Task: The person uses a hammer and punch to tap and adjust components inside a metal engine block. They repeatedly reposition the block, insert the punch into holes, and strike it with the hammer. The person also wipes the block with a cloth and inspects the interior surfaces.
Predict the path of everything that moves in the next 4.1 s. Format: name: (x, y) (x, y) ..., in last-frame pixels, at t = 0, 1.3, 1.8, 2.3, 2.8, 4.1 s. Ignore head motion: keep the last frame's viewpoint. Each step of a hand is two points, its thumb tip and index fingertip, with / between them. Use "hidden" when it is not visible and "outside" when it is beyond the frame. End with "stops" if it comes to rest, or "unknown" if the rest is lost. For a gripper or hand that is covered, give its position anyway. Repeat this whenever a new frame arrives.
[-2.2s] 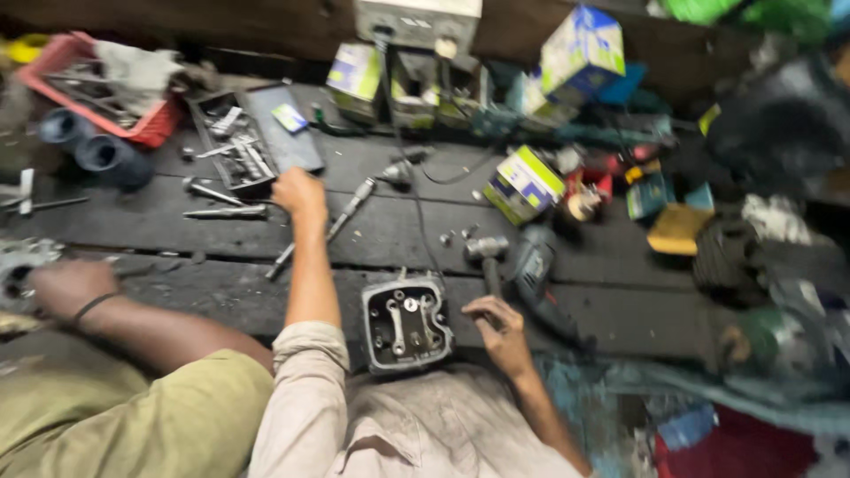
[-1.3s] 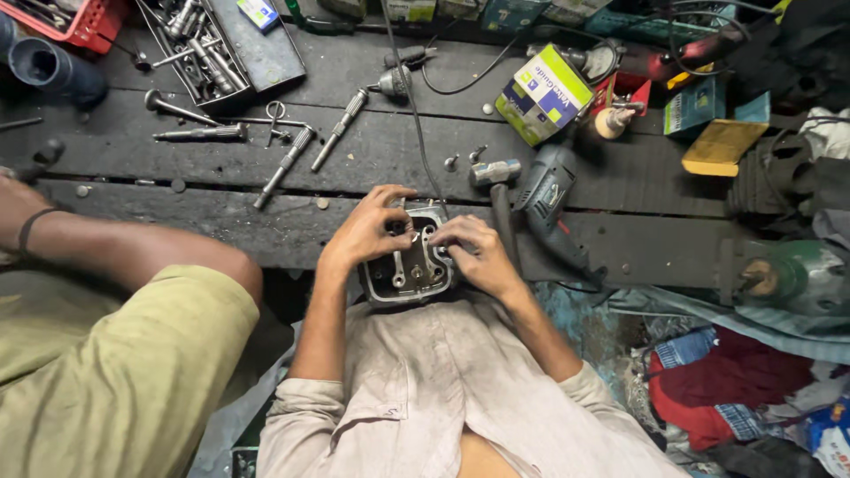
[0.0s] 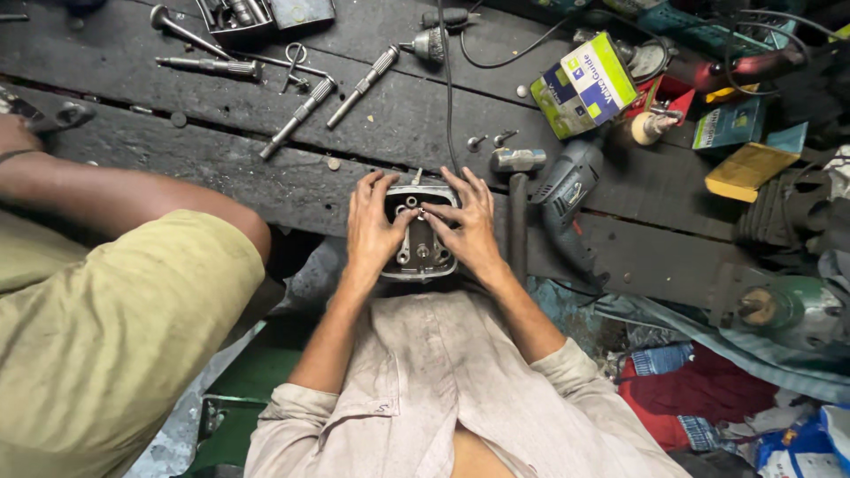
right hand: (427, 219)/(425, 203) (424, 221)/(426, 211) (435, 211)/(446, 186) (424, 210)/(445, 167) (427, 213)/(442, 176) (427, 216)/(436, 188)

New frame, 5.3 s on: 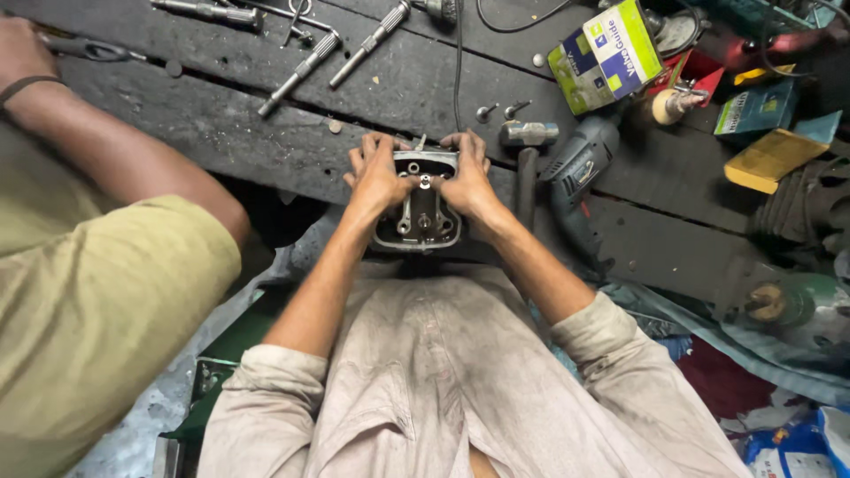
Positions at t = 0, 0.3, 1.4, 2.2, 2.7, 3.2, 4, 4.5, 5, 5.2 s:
metal engine block (cylinder head): (420, 200) (420, 187) (428, 171) (432, 157) (437, 159) (441, 175) (416, 173) stops
black-handled hammer: (526, 175) (526, 175) (526, 175) (526, 175) (526, 175) (526, 175) (526, 175) (524, 159) (529, 148) (522, 154)
knurled steel punch: (299, 74) (299, 74) (299, 74) (299, 74) (299, 74) (299, 74) (299, 74) (307, 20) (432, 86) (438, 88)
left hand: (424, 183)/(404, 148) (422, 174)/(406, 138) (422, 162)/(413, 115) (360, 224)/(346, 202) (401, 159)/(386, 111) (403, 169)/(387, 120) (322, 62)/(307, 23) (317, 65)/(311, 20) (434, 121)/(445, 95) (437, 124)/(446, 103)
right hand: (427, 181)/(447, 143) (429, 170)/(450, 132) (440, 153)/(463, 111) (485, 218)/(502, 188) (469, 206)/(488, 171) (505, 198)/(509, 166) (477, 152)/(484, 122) (535, 144)/(542, 126) (500, 155)/(543, 115) (496, 157)/(546, 110)

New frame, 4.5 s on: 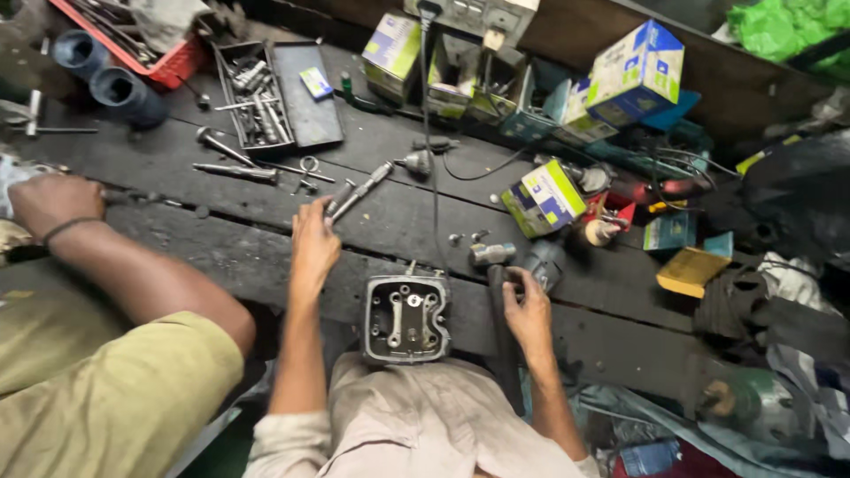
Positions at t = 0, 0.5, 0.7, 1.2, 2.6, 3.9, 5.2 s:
black-handled hammer: (499, 295) (503, 285) (498, 289) (513, 306) (515, 306) (514, 298) (520, 325)
knurled steel punch: (333, 206) (421, 251) (426, 254) (421, 267) hidden (425, 275) (386, 200)
left hand: (333, 226)/(332, 196) (425, 267)/(433, 248) (428, 270)/(434, 255) (447, 270)/(419, 283) (445, 279)/(442, 279) (449, 279)/(429, 292) (397, 204)/(386, 184)
right hand: (508, 282)/(511, 268) (480, 290)/(512, 259) (477, 291)/(514, 254) (495, 296)/(514, 266) (447, 266)/(445, 222) (476, 260)/(466, 205) (500, 324)/(512, 282)

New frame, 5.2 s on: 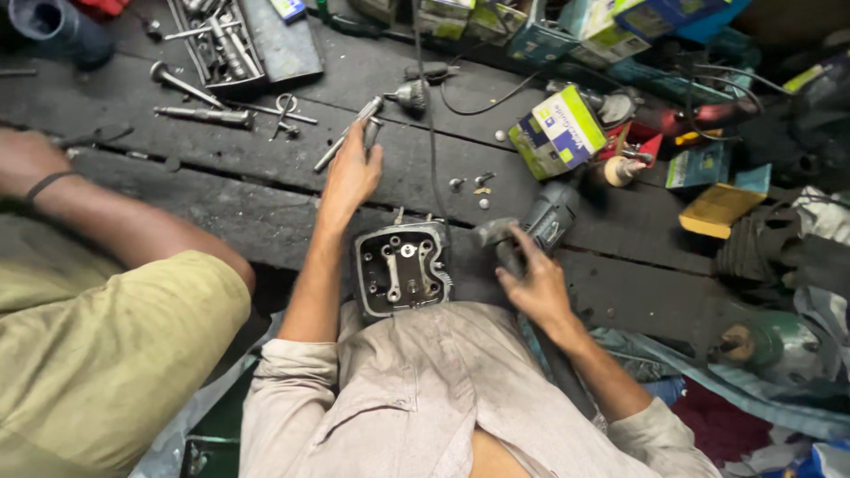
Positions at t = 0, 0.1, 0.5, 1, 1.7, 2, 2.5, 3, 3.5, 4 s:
black-handled hammer: (519, 275) (509, 278) (499, 276) stops
small round-headed metal pin: (483, 178) (483, 178) (483, 178) (522, 186) (411, 235) (403, 239) (432, 210) (459, 183) (484, 157) (484, 137)
left hand: (379, 145)/(365, 122) (384, 151)/(383, 123) (377, 151)/(378, 137) (355, 241)/(353, 226) (358, 240)/(365, 230) (359, 240)/(366, 230) (360, 238)/(367, 229) (361, 236)/(367, 227) (362, 232)/(368, 224) (366, 245)/(350, 224)
right hand: (498, 271)/(510, 227) (496, 280)/(504, 239) (495, 244)/(499, 223) (529, 166)/(535, 169) (410, 233)/(418, 200) (403, 244)/(399, 218) (399, 244)/(401, 230) (508, 147)/(520, 146) (491, 157)/(492, 150) (487, 197)/(489, 188)

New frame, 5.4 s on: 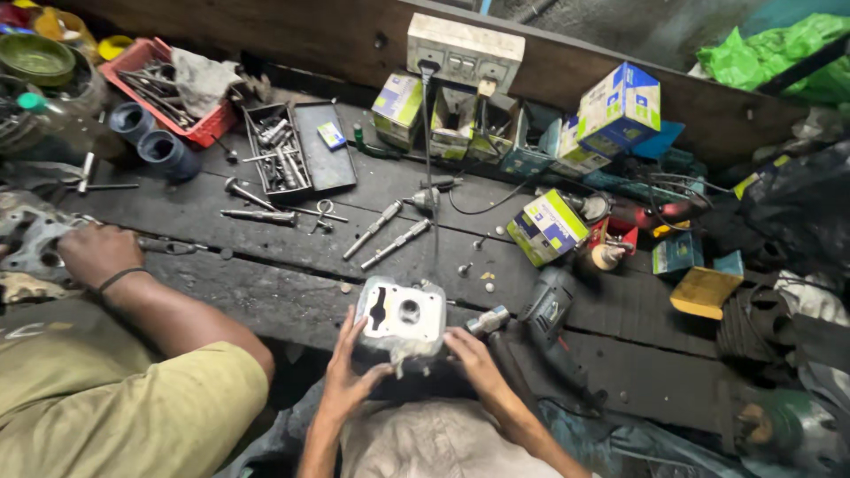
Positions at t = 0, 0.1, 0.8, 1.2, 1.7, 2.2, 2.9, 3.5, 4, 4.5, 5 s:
metal engine block (cylinder head): (401, 320) (398, 330) (398, 342) (404, 333) (404, 333) (390, 327) (394, 320) (395, 324) (391, 316) stops
grey cloth rag: (203, 80) (203, 80) (203, 80) (203, 80) (203, 80) (203, 80) (203, 80) (203, 80) (186, 78) (290, 43) (551, 207)
left hand: (386, 370)/(366, 321) (378, 369)/(373, 325) (386, 297)/(384, 284) (419, 238)/(418, 231) (404, 164)/(406, 149) (344, 300)/(345, 290) (349, 310)/(354, 301) (343, 289)/(341, 280) (232, 108)/(195, 96) (240, 48)/(251, 43) (517, 295)/(504, 254)
right hand: (448, 340)/(441, 335) (436, 347)/(434, 344) (411, 405)/(407, 389) (439, 377)/(429, 369) (466, 366)/(454, 359) (412, 328)/(407, 313) (417, 330)/(410, 305) (498, 299)/(496, 291) (505, 292)/(509, 274) (478, 264)/(485, 246) (428, 270)/(430, 247)

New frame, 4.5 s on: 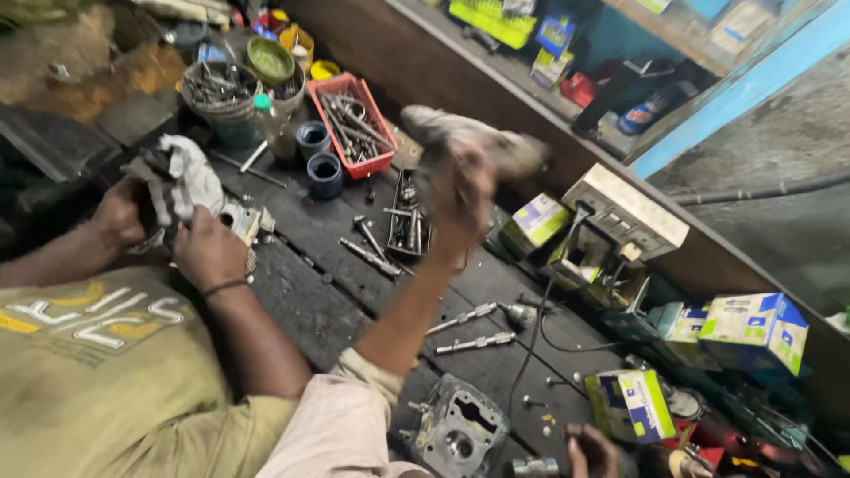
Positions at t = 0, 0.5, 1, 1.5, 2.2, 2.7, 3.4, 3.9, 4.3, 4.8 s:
grey cloth rag: (467, 143) (650, 405) (594, 405) (640, 439) outside outside (437, 409) (610, 414) (524, 300) (464, 206)
left hand: (476, 166)/(483, 164) outside/(645, 467) (552, 381)/(558, 354) outside/(644, 467) outside outside (458, 380)/(510, 390) (557, 455)/(553, 431) (351, 315)/(333, 299) (325, 293)/(329, 298)
right hand: (549, 416)/(562, 401) (504, 400)/(515, 378) (501, 431)/(514, 408) (576, 449)/(601, 432) outside outside (461, 475)/(489, 417) (612, 406)/(585, 384) (536, 285)/(540, 253) (490, 310)/(473, 293)

